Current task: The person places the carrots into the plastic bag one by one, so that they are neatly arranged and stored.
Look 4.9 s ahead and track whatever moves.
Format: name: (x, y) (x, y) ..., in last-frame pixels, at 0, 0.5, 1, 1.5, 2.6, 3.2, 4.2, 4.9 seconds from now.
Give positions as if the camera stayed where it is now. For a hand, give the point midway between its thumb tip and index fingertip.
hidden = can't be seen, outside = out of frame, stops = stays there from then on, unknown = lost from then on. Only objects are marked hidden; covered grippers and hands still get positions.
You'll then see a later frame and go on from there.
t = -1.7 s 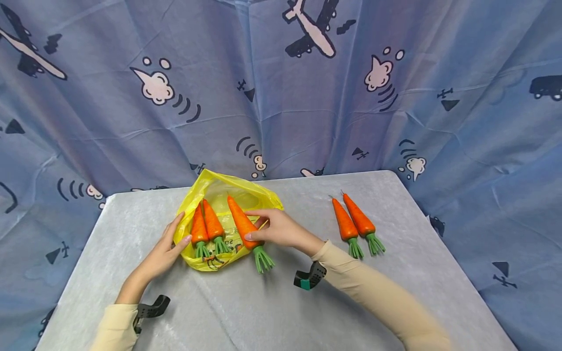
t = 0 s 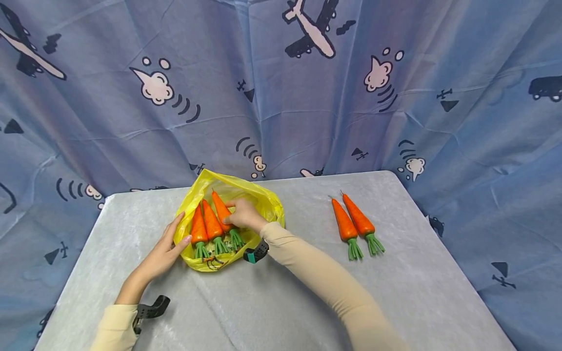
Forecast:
right hand: (234, 213) (235, 216) (235, 216) (236, 216) (237, 216) (237, 211) (300, 213) (350, 212)

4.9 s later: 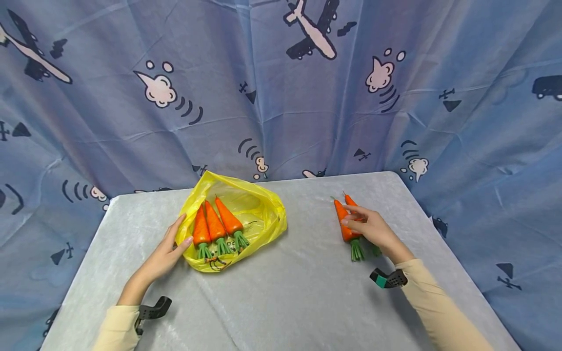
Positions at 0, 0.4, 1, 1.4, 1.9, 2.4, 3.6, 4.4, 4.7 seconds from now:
orange carrot with green top: (346, 225) (347, 225) (346, 225) (341, 225) (337, 225) (333, 224) (333, 224) stops
right hand: (352, 213) (359, 214) (357, 214) (353, 215) (347, 216) (343, 218) (343, 219) (340, 218) (337, 217)

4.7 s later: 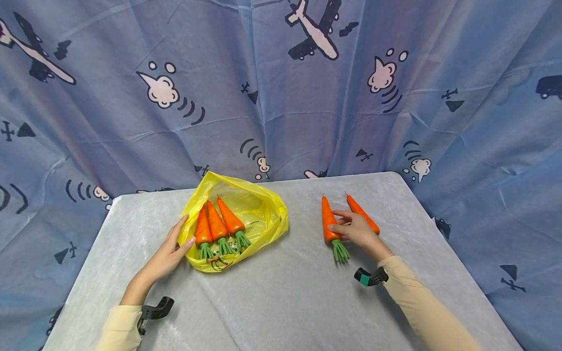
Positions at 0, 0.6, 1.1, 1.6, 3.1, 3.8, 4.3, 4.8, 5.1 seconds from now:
orange carrot with green top: (330, 224) (323, 225) (316, 224) (311, 223) (285, 221) (263, 220) (248, 222) (236, 223) (235, 219)
right hand: (338, 218) (332, 219) (326, 219) (319, 218) (293, 216) (271, 216) (256, 218) (244, 218) (243, 214)

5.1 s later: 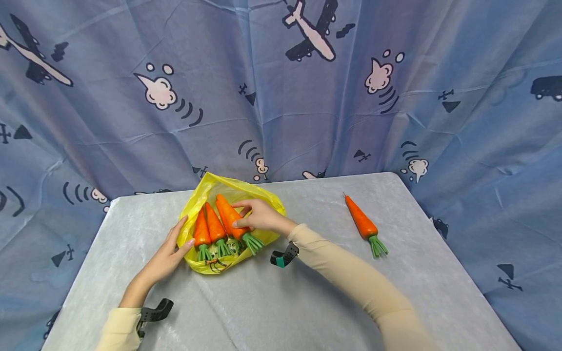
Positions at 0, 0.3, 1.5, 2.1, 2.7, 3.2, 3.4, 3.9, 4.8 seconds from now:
orange carrot with green top: (234, 220) (232, 217) (234, 205) (240, 213) (241, 216) stops
right hand: (241, 215) (241, 212) (241, 202) (250, 210) (251, 213) (250, 213) (250, 213) (252, 212) (274, 222)

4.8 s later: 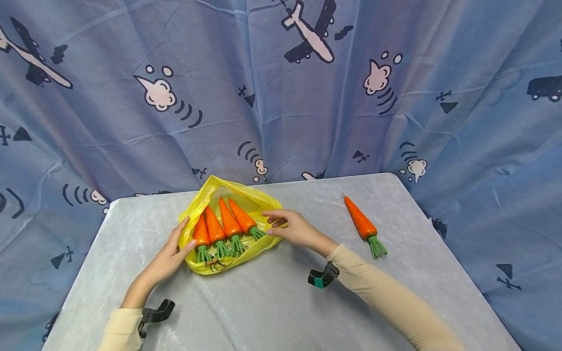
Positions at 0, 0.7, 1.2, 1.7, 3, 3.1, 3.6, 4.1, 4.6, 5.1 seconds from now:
orange carrot with green top: (362, 223) (362, 223) (362, 223) (362, 223) (358, 223) (358, 223) (356, 224) (348, 224) (333, 224) (317, 234)
right hand: (274, 223) (315, 231) (345, 218) (364, 207) (363, 216) (363, 216) (363, 219) (356, 219) (341, 221) (324, 229)

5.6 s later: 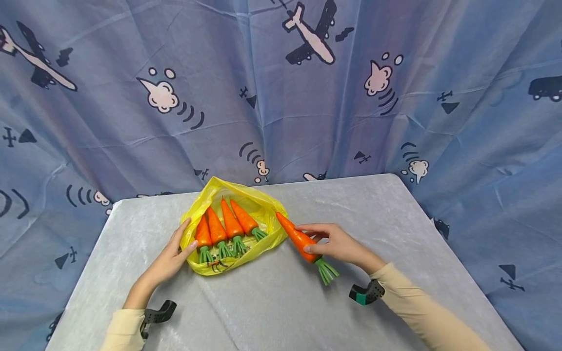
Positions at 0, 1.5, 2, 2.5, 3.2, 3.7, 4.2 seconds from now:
orange carrot with green top: (303, 244) (258, 222) (252, 217) (244, 211) (249, 209) (254, 211) (255, 212)
right hand: (310, 238) (263, 217) (258, 210) (250, 204) (256, 203) (263, 207) (263, 209)

